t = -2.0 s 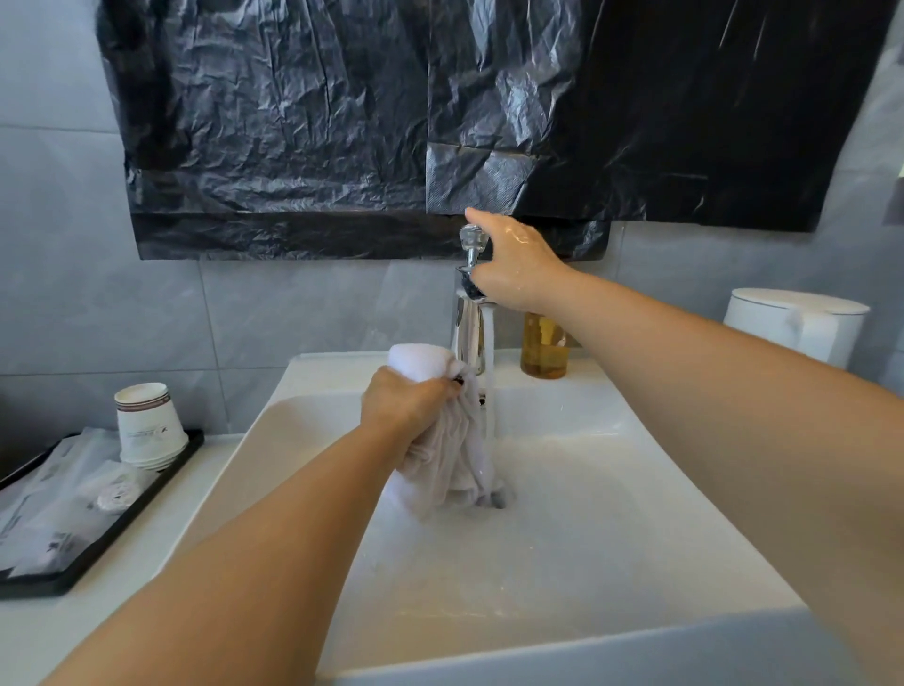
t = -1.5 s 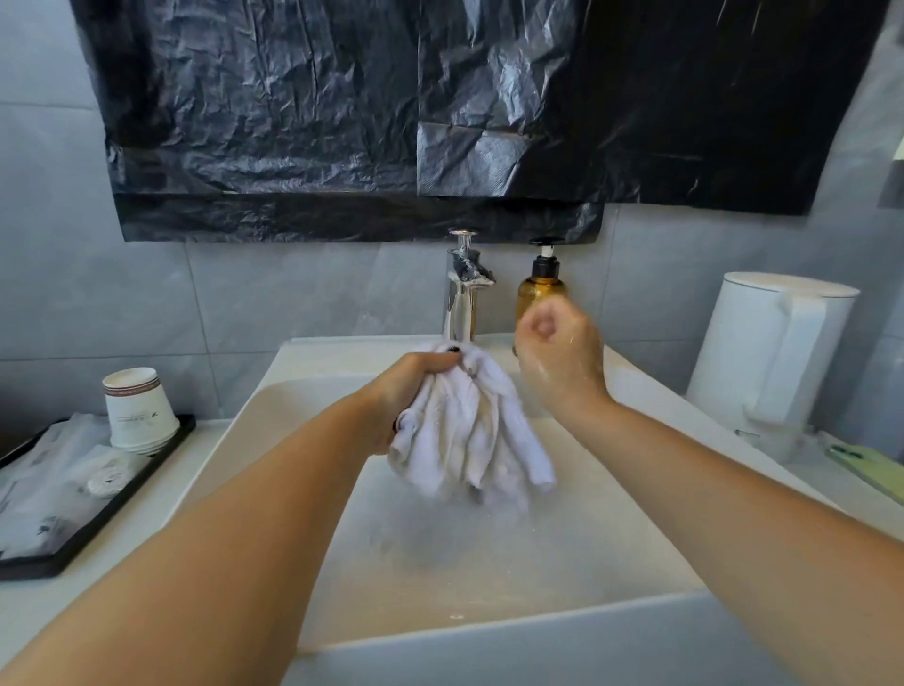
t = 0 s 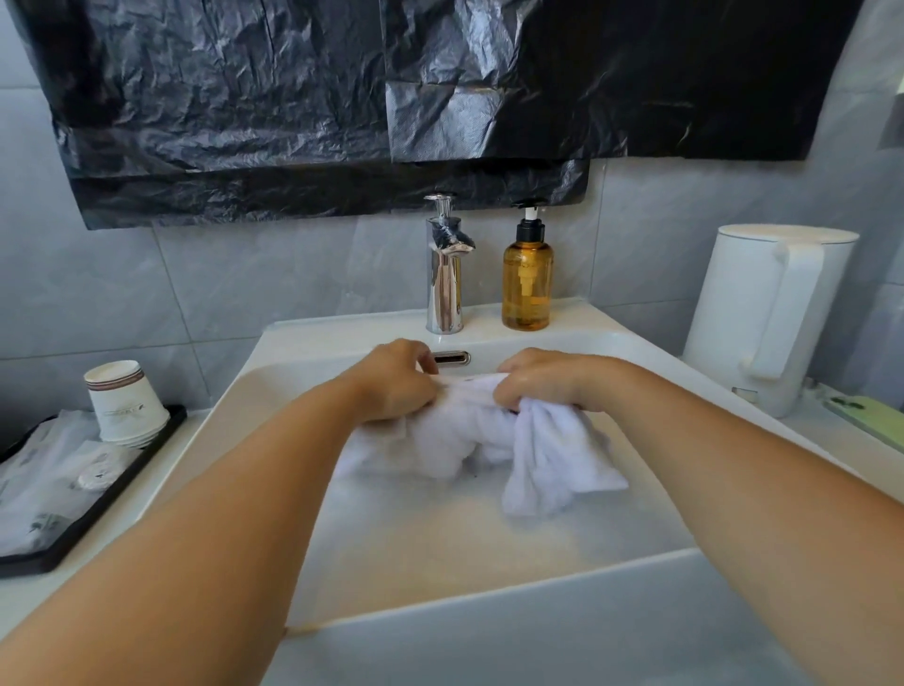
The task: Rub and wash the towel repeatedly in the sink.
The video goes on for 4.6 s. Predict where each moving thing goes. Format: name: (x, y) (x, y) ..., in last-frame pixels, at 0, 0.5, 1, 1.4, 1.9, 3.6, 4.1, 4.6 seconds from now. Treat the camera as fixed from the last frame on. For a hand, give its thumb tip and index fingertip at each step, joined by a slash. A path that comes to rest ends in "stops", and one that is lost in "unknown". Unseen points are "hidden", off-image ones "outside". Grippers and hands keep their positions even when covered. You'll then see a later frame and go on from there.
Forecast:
white towel with orange lettering: (477, 431) (469, 455) (469, 449) (470, 456) (434, 473) (444, 374) (434, 384) (495, 332)
left hand: (425, 385)/(437, 376) (451, 420)/(436, 421) (449, 401)/(428, 413) (377, 402)/(355, 437) (401, 334)/(337, 310) (411, 256)/(354, 298) (450, 349)/(381, 314) (491, 411)/(465, 387)
right hand: (503, 410)/(512, 404) (472, 410)/(484, 418) (463, 397)/(481, 395) (566, 417)/(554, 421) (585, 400)/(582, 407) (532, 148)/(562, 185) unknown

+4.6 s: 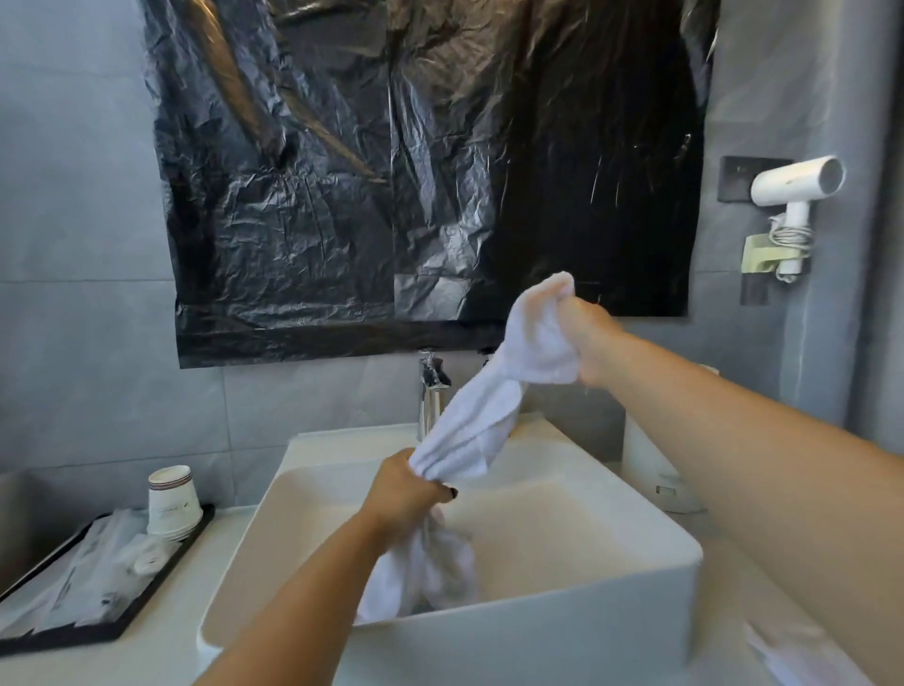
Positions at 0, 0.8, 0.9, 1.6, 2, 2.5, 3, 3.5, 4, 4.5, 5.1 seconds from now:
white towel with orange lettering: (459, 446) (435, 475) (428, 485) (422, 564) (437, 572) (444, 558) (432, 506) (444, 555) (445, 555) (406, 486) (399, 477)
left hand: (457, 498)/(441, 482) (456, 420)/(460, 391) (467, 445)/(470, 424) (468, 550)/(466, 543) (483, 531)/(472, 507) (485, 494)/(457, 455) (456, 484)/(457, 478) (478, 523)/(467, 507) (481, 485)/(460, 490) (422, 430)/(413, 431) (403, 414)/(396, 433)
right hand: (540, 296)/(533, 311) (432, 413)/(433, 401) (422, 417)/(425, 397) (473, 499)/(440, 482) (480, 508)/(474, 489) (500, 491)/(504, 485) (494, 475)/(436, 419) (488, 472)/(472, 466) (484, 494)/(482, 474) (389, 546)/(415, 449) (382, 496)/(387, 485)

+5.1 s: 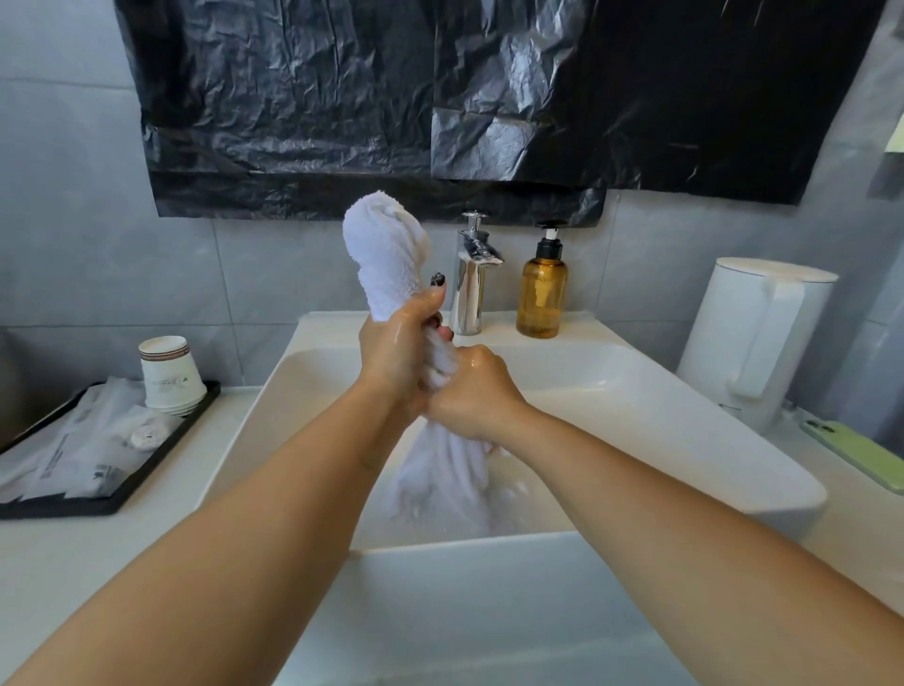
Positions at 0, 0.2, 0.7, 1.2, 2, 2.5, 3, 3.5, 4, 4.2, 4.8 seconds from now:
white towel with orange lettering: (435, 371) (467, 358) (489, 365) (513, 338) (513, 307) (476, 313) (486, 306) (478, 363) (438, 333) (466, 330) (460, 391)
left hand: (445, 291)/(435, 316) (500, 314)/(494, 314) (521, 421)/(515, 402) (528, 414)/(505, 399) (450, 284)/(492, 315) (433, 347)/(440, 357) (450, 329)/(476, 336) (503, 301)/(500, 335) (402, 234)/(433, 270) (465, 281)/(440, 275) (482, 371)/(455, 334)
right hand: (413, 391)/(418, 379) (453, 343)/(450, 333) (448, 319)/(460, 328) (488, 286)/(508, 293) (469, 308)/(479, 323) (429, 332)/(436, 343) (448, 330)/(447, 331) (448, 386)/(471, 371) (473, 321)/(476, 345) (539, 271)/(559, 309) (500, 212)/(489, 239)

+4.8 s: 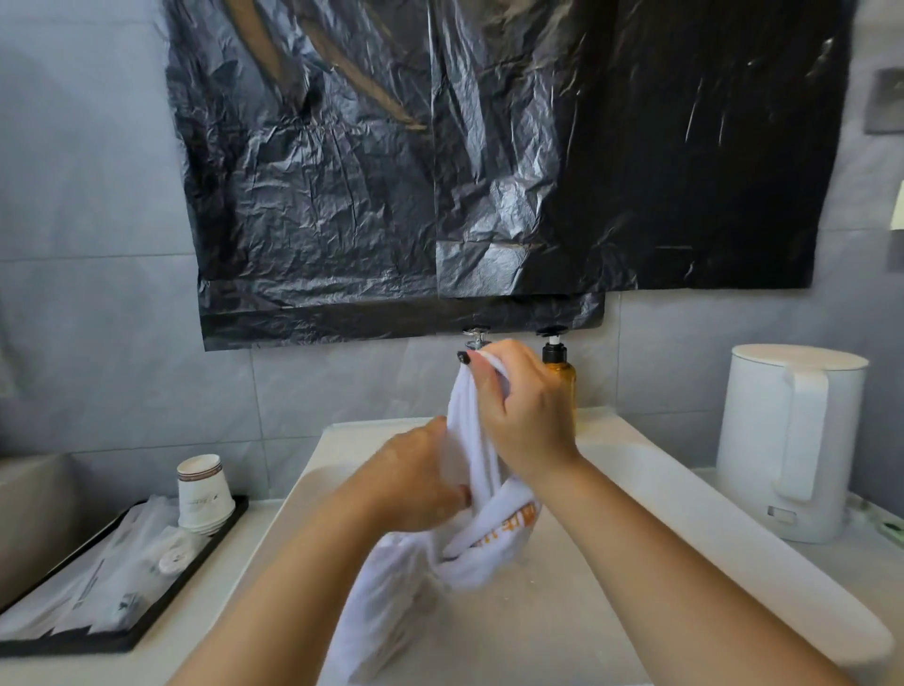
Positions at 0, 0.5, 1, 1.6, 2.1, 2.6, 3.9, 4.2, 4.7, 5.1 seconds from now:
white towel with orange lettering: (459, 516) (429, 542) (436, 568) (434, 553) (469, 496) (448, 534) (474, 438) (543, 446) (479, 493) (462, 502)
left hand: (483, 492)/(458, 450) (408, 377)/(437, 406) (439, 416)/(460, 439) (446, 404)/(440, 413) (436, 406)/(455, 416) (449, 400)/(471, 431) (506, 502)/(501, 470) (518, 553)/(521, 521) (400, 387)/(415, 383) (413, 390)/(425, 381)
right hand: (480, 347)/(479, 364) (427, 381)/(442, 417) (431, 388)/(451, 430) (415, 500)/(411, 468) (510, 362)/(507, 356) (449, 377)/(463, 402) (495, 340)/(502, 331) (608, 315)/(619, 328) (506, 467)/(523, 456) (468, 435)/(477, 396)

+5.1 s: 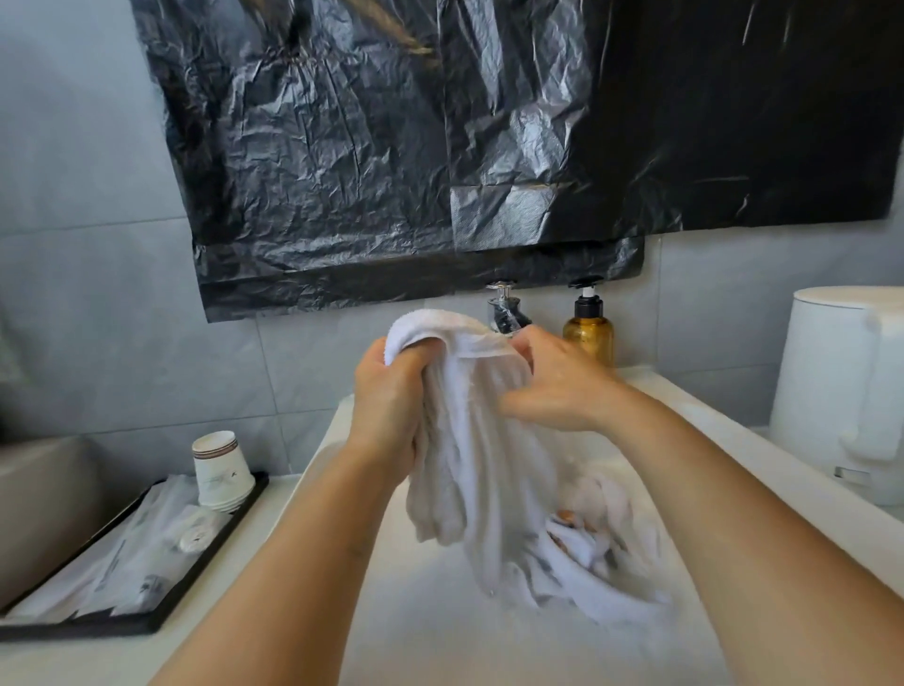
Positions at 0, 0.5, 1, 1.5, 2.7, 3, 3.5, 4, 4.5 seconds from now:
white towel with orange lettering: (494, 474) (502, 366) (512, 426) (484, 495) (505, 518) (507, 551) (522, 574) (475, 475) (463, 431)
left hand: (433, 350)/(446, 339) (422, 359)/(417, 359) (546, 459)/(549, 422) (540, 481)/(549, 474) (543, 472)/(549, 467) (552, 479)/(545, 467) (556, 475)/(548, 468) (485, 373)/(479, 366) (474, 351)/(457, 361)
right hand: (498, 400)/(506, 356) (540, 375)/(532, 368) (516, 327)/(500, 324) (543, 384)/(485, 365) (564, 435)/(495, 377) (578, 441)/(541, 423) (595, 473)/(598, 461) (468, 524)/(470, 469) (418, 478)/(419, 450)

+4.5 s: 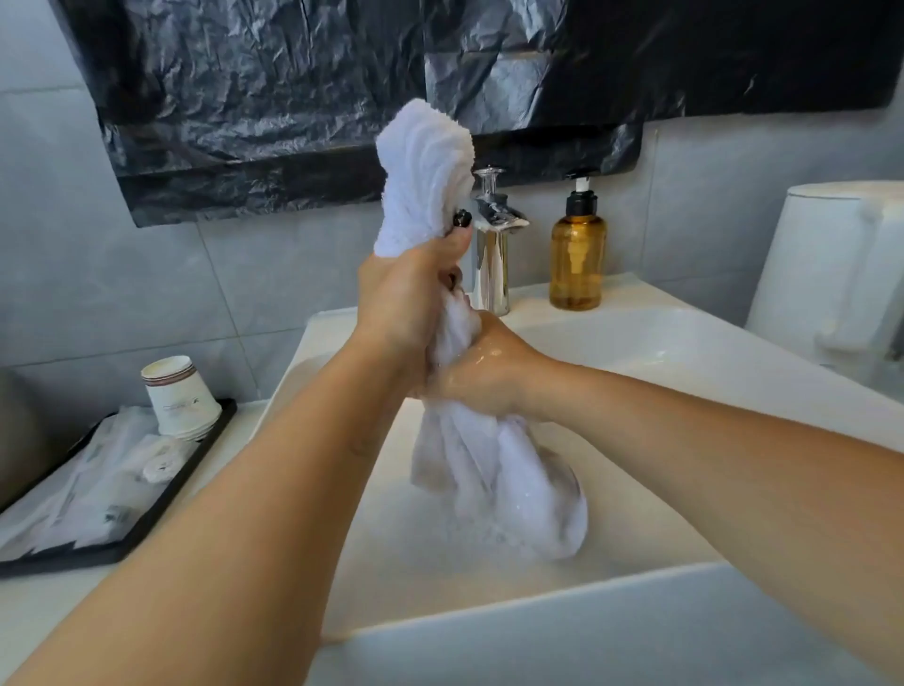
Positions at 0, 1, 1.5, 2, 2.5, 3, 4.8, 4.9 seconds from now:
white towel with orange lettering: (455, 332) (549, 326) (546, 295) (527, 263) (581, 231) (614, 206) (547, 294) (545, 279)
left hand: (466, 239)/(447, 251) (588, 384)/(604, 381) unknown
right hand: (406, 385)/(405, 357) (459, 295)/(474, 285) (467, 306)/(507, 307) (463, 306)/(483, 304) (568, 174)/(552, 137) (582, 177)/(579, 200) unknown

